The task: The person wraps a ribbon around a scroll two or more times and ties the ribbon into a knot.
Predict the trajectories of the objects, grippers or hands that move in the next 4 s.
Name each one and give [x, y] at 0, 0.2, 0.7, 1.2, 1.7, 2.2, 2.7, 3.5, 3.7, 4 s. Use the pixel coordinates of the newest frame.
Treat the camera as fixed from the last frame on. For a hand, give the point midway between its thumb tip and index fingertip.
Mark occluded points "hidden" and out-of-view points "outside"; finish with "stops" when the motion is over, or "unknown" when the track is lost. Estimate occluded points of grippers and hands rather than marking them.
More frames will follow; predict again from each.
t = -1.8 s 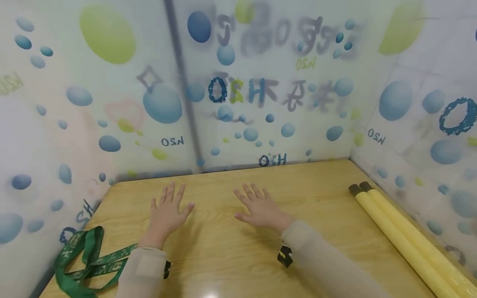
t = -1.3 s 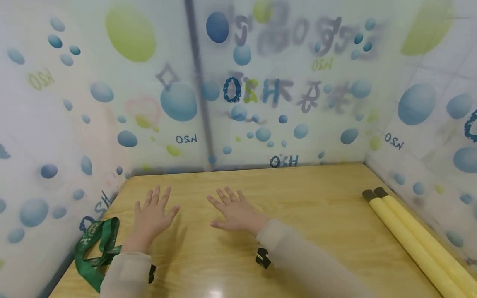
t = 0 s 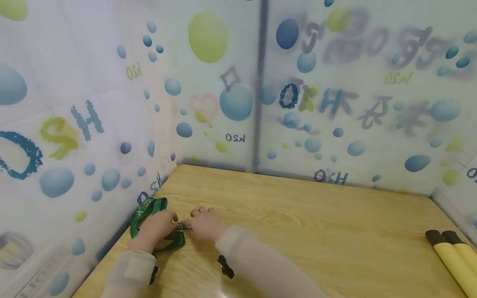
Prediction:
green ribbon: [143, 217] [144, 216] [149, 219] [153, 224] [156, 229] [162, 231] [173, 234] [229, 228] [232, 230] [244, 234]
left hand: [174, 225] [176, 228] [187, 230] [199, 222] [219, 218] [234, 220] [234, 225] [220, 230] [219, 232] [212, 234]
right hand: [179, 228] [181, 231] [191, 229] [202, 219] [219, 214] [244, 218] [277, 216] [352, 223] [369, 229] [401, 241]

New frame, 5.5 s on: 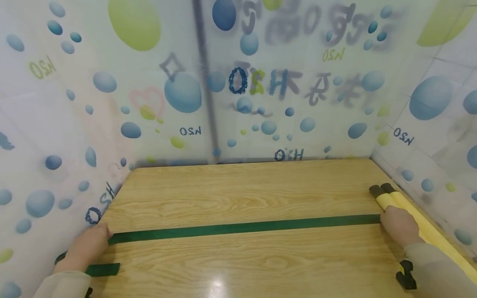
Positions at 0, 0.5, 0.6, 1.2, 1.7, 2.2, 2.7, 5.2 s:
yellow scroll with dark end caps: [428, 233] [428, 233] [428, 233] [428, 233] [428, 233] [428, 233] [428, 233] [438, 243]
right hand: [382, 219] [387, 220] [389, 217] [385, 211] [387, 210] [410, 214] [429, 222] [426, 237]

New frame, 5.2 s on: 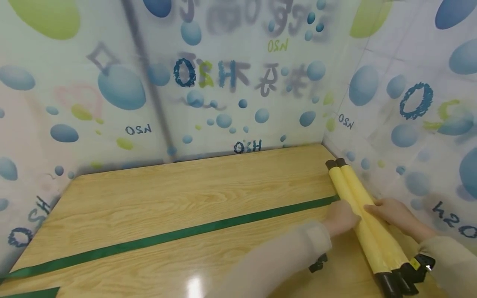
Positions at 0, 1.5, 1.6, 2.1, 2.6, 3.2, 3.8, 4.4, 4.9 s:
yellow scroll with dark end caps: [364, 217] [239, 220] [232, 223] [216, 230] [212, 236] stops
left hand: [351, 220] [228, 218] [222, 222] [204, 233] [200, 237] [198, 241] [181, 229] [173, 235] [178, 231]
right hand: [363, 210] [241, 212] [235, 215] [220, 226] [215, 232] [215, 233] [238, 219] [246, 221] [241, 219]

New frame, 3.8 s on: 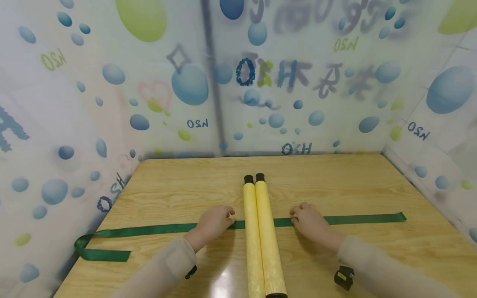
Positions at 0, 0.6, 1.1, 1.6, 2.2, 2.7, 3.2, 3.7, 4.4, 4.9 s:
green ribbon: [237, 224] [236, 224] [237, 223] [235, 223] [238, 221] [240, 220] [241, 212] [250, 181] [258, 176] [260, 180]
left hand: [231, 220] [223, 224] [228, 221] [218, 227] [195, 204] [199, 183] [223, 160] [258, 150] [259, 141] [258, 168]
right hand: [286, 220] [293, 224] [289, 220] [295, 223] [309, 204] [310, 193] [292, 173] [254, 166] [256, 162] [262, 153]

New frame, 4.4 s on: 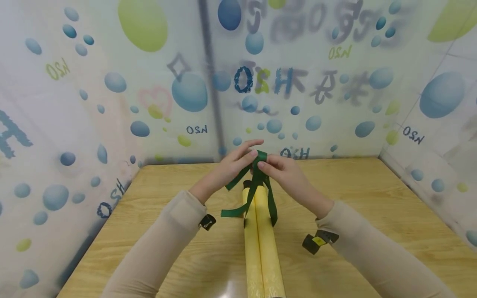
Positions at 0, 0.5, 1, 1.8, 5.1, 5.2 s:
green ribbon: [256, 180] [258, 184] [254, 185] [255, 198] [260, 219] [260, 219]
left hand: [256, 146] [256, 172] [250, 173] [246, 183] [221, 205] [230, 206]
right hand: [254, 167] [260, 158] [254, 172] [254, 174] [329, 196] [315, 199]

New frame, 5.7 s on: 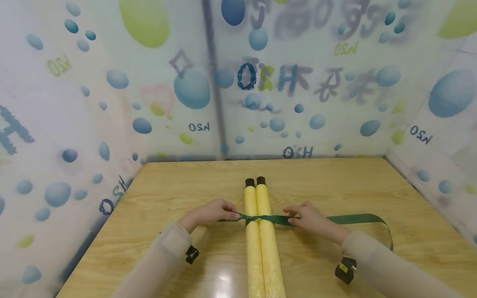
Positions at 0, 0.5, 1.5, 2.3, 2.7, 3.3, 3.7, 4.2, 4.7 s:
green ribbon: [262, 219] [261, 218] [265, 218] [264, 218] [264, 218] [262, 217] [257, 217] [256, 217] [251, 215]
left hand: [235, 218] [242, 211] [246, 201] [243, 203] [243, 198] [240, 202] [240, 205] [242, 200] [238, 196]
right hand: [282, 218] [287, 222] [311, 226] unknown

